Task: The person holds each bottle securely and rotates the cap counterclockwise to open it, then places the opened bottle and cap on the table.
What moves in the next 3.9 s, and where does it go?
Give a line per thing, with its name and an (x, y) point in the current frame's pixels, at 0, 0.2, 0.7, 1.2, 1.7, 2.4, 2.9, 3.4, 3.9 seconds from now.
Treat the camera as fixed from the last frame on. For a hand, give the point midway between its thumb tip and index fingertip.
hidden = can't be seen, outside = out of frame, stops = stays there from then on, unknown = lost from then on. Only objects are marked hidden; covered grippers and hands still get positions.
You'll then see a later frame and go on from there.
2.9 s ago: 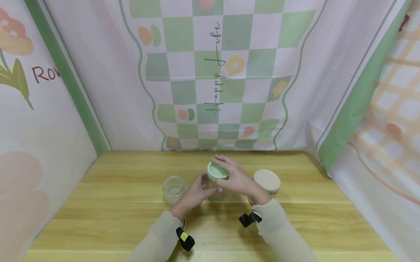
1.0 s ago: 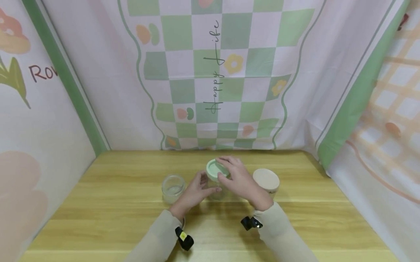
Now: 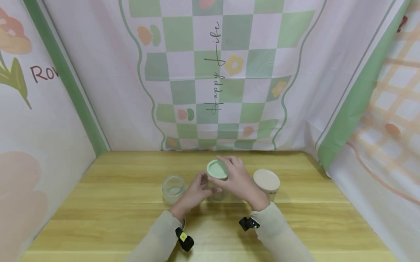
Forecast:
green jar lid: (218, 170) (218, 170) (219, 168) (221, 167) (225, 170) (230, 189) (229, 207) (223, 220) (219, 224)
right hand: (222, 168) (222, 168) (223, 166) (224, 164) (228, 166) (234, 187) (235, 205) (232, 220) (228, 223)

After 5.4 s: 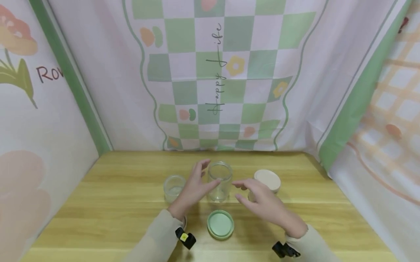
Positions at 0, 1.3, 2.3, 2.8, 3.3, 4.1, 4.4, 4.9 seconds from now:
left hand: (224, 169) (264, 183) (269, 190) stops
right hand: (243, 190) (274, 179) (272, 176) (271, 178) (270, 178) (272, 178) (274, 172) (271, 177)

